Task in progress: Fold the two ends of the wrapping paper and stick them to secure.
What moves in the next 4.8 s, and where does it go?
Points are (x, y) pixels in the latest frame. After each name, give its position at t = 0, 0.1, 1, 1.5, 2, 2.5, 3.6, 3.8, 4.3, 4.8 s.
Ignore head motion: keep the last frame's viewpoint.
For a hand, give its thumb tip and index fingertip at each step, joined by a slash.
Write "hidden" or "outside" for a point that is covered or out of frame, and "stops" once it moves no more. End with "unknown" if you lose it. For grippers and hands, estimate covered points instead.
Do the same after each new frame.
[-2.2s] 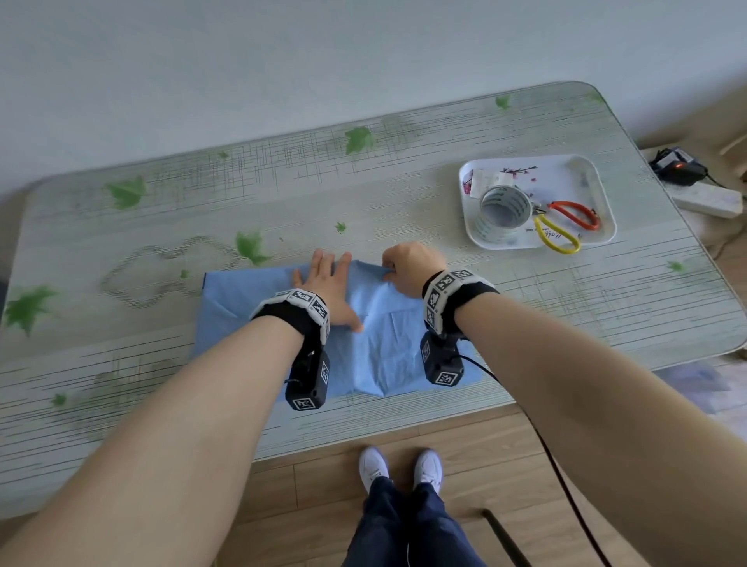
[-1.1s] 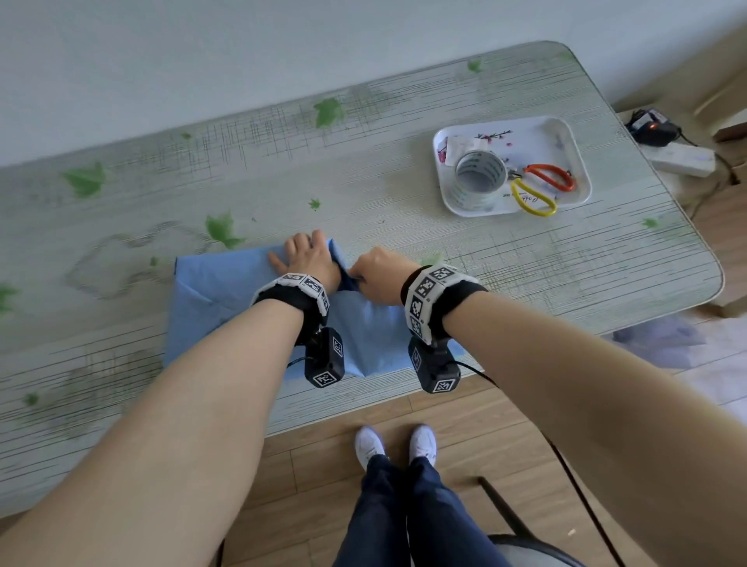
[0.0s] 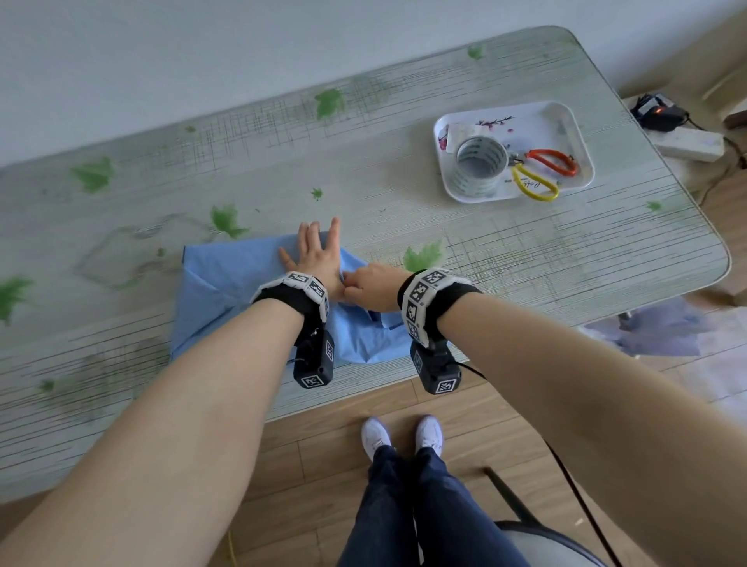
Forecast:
box wrapped in blue paper: (274, 299) (272, 299) (257, 336) (246, 324) (251, 283) (257, 254) (249, 238) (257, 239) (263, 231) (262, 234)
left hand: (339, 282)/(332, 217) (341, 290)/(335, 219) (331, 337)/(318, 292) (320, 325)/(302, 269) (323, 296)/(328, 294) (320, 310)/(330, 278) (309, 292)/(309, 293) (321, 300)/(318, 296) (333, 281)/(331, 261) (333, 279)/(321, 241)
right hand: (343, 288)/(352, 293) (341, 290)/(349, 294) (359, 319)/(340, 318) (370, 314)/(367, 316) (342, 310)/(347, 302) (345, 298)/(333, 280) (328, 271)/(341, 275) (338, 265)/(349, 271) (328, 270)/(342, 263) (327, 276)/(342, 260)

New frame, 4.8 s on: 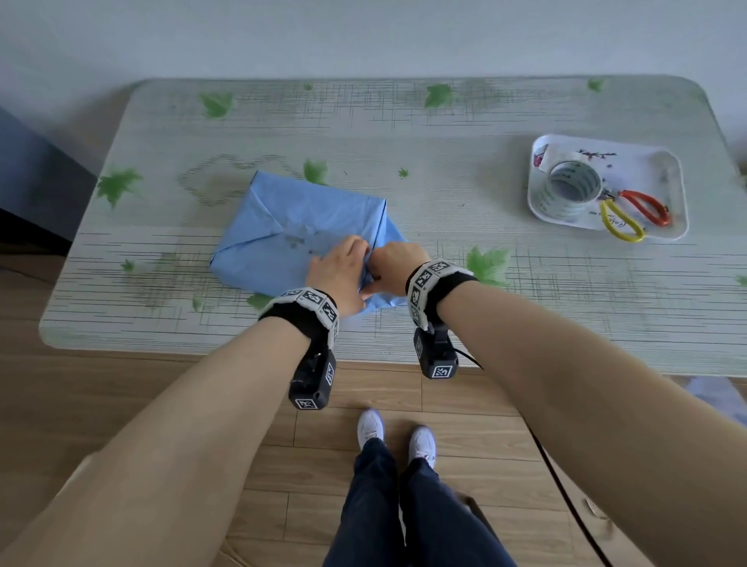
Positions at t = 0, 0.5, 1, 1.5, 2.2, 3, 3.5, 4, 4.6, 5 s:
box wrapped in blue paper: (307, 238) (310, 228) (306, 232) (293, 243) (305, 252) (289, 242) (296, 224) (307, 226) (302, 221) (318, 219)
left hand: (366, 297)/(363, 257) (352, 287)/(368, 251) (358, 278)/(353, 281) (335, 286)/(337, 282) (350, 299)/(366, 294) (333, 304)/(352, 255) (342, 294)/(351, 223) (349, 293)/(362, 271) (347, 284)/(345, 279) (361, 285)/(368, 241)
right hand: (361, 293)/(380, 279) (393, 258)/(400, 264) (382, 281)/(398, 271) (399, 282)/(402, 277) (417, 277)/(428, 267) (373, 301)/(363, 269) (365, 263)/(360, 252) (393, 277)/(403, 276) (380, 250)/(394, 251) (378, 231)/(398, 222)

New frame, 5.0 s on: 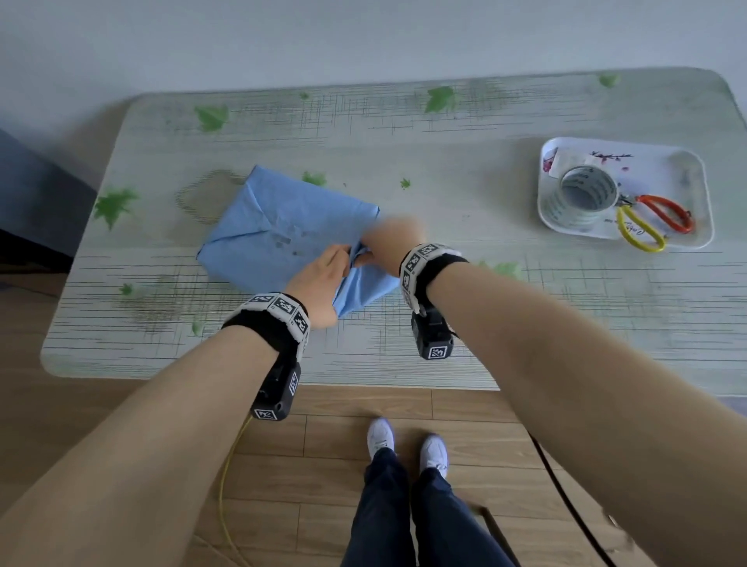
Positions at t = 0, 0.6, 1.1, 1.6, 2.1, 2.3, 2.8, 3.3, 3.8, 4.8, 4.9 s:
box wrapped in blue paper: (295, 241) (292, 266) (280, 259) (282, 277) (296, 282) (297, 275) (316, 263) (328, 262) (329, 250) (345, 242) (345, 237)
left hand: (338, 303)/(344, 262) (338, 337)/(350, 318) (331, 318)/(334, 312) (336, 337)/(340, 335) (348, 338)/(342, 320) (329, 326)/(345, 312) (351, 325)/(367, 308) (366, 332)/(374, 318) (365, 326)/(398, 298) (402, 288)/(398, 271) (401, 277)/(397, 270)
right hand: (353, 252)/(373, 243) (384, 307)/(381, 305) (362, 318)/(346, 310) (373, 325)/(364, 322) (356, 335)/(356, 332) (396, 308)/(392, 306) (413, 302)/(415, 297) (409, 307)/(422, 299) (410, 302)/(419, 288) (420, 318)/(425, 303) (422, 313)/(429, 300)

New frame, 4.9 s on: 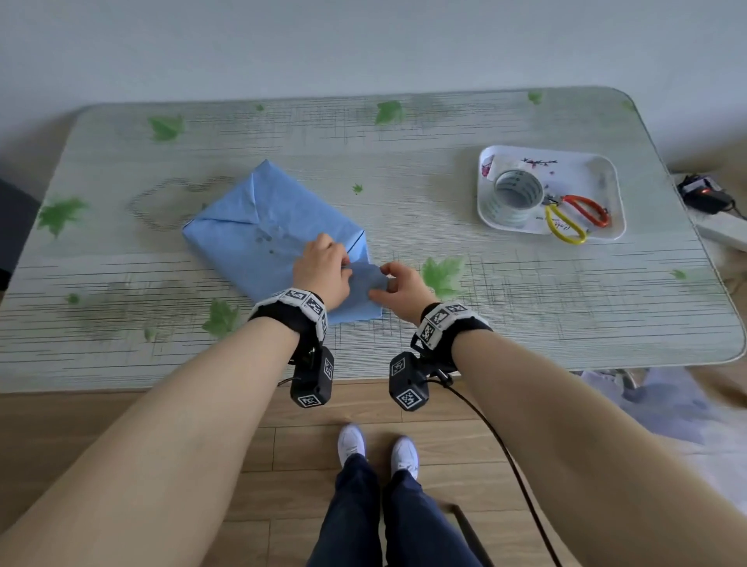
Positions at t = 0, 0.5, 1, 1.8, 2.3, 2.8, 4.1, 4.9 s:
box wrapped in blue paper: (278, 240) (282, 229) (279, 235) (253, 268) (230, 321) (207, 353) (237, 353) (288, 302)
left hand: (345, 265)/(340, 259) (335, 252)/(334, 238) (342, 268)/(356, 248) (310, 266)/(308, 248) (309, 297)/(307, 284) (282, 322)/(278, 309) (292, 386)/(302, 344) (317, 356)/(305, 310)
right hand: (375, 294)/(378, 281) (377, 277)/(389, 280) (379, 291)/(384, 280) (351, 299)/(366, 296) (347, 303)/(343, 299) (318, 322)/(325, 334) (332, 371)/(329, 369) (376, 336)/(360, 332)

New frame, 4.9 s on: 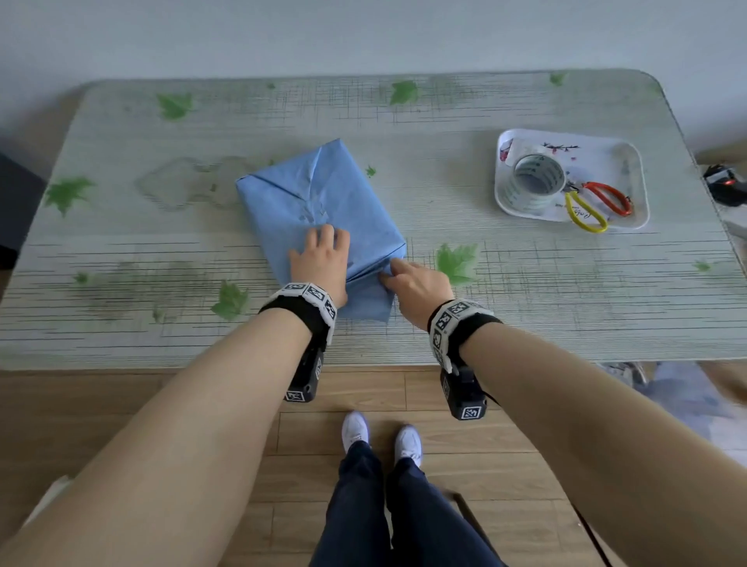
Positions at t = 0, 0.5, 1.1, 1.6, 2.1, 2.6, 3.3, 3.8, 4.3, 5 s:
box wrapped in blue paper: (322, 222) (309, 207) (292, 152) (281, 113) (255, 126) (282, 103) (327, 145) (335, 170) (331, 178) (298, 192)
left hand: (336, 283)/(336, 235) (281, 275)/(288, 213) (278, 236)/(271, 182) (309, 215)/(261, 141) (291, 224)/(234, 148) (283, 188)/(294, 130) (342, 204)/(322, 196) (337, 207)/(329, 218) (338, 216)/(339, 214) (332, 233)/(314, 227)
right hand: (398, 281)/(382, 274) (363, 308)/(347, 286) (337, 267)/(311, 246) (337, 227)/(342, 225) (343, 220)/(341, 229) (359, 200)/(345, 202) (363, 183)/(364, 186) (353, 209)/(375, 216) (356, 194)/(376, 190) (346, 243)/(350, 241)

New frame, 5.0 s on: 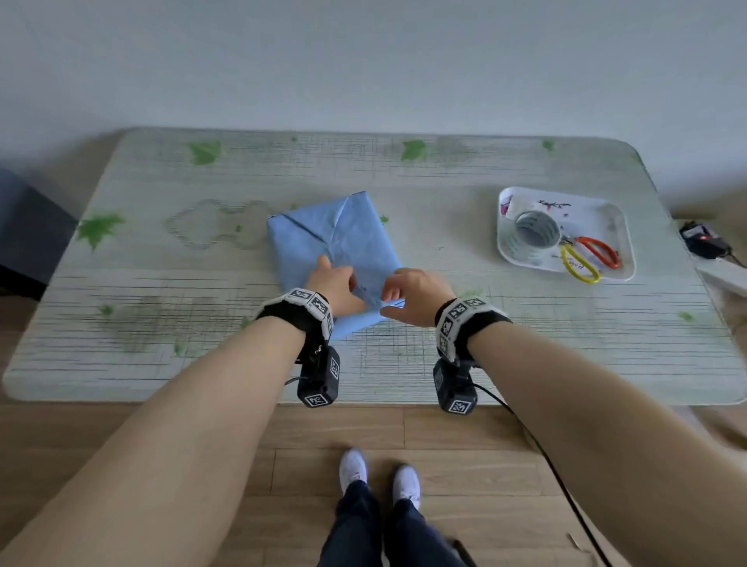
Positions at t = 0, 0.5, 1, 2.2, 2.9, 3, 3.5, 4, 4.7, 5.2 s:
box wrapped in blue paper: (337, 261) (333, 257) (339, 252) (341, 256) (351, 242) (353, 239) (398, 180) (561, 160) (574, 147) (562, 122)
left hand: (371, 299)/(351, 292) (358, 295)/(344, 302) (359, 273)/(354, 290) (357, 299)/(347, 299) (377, 270)/(368, 273) (378, 267)/(370, 271) (410, 216)/(410, 216) (561, 202)/(559, 203) (575, 172)/(564, 173) (566, 142)/(557, 146)
right hand: (384, 308)/(387, 305) (378, 291)/(378, 292) (367, 280)/(367, 285) (362, 292)/(364, 279) (381, 282)/(392, 281) (383, 279)/(394, 281) (431, 208)/(430, 218) (590, 199)/(580, 203) (601, 177)/(599, 183) (620, 147)/(600, 152)

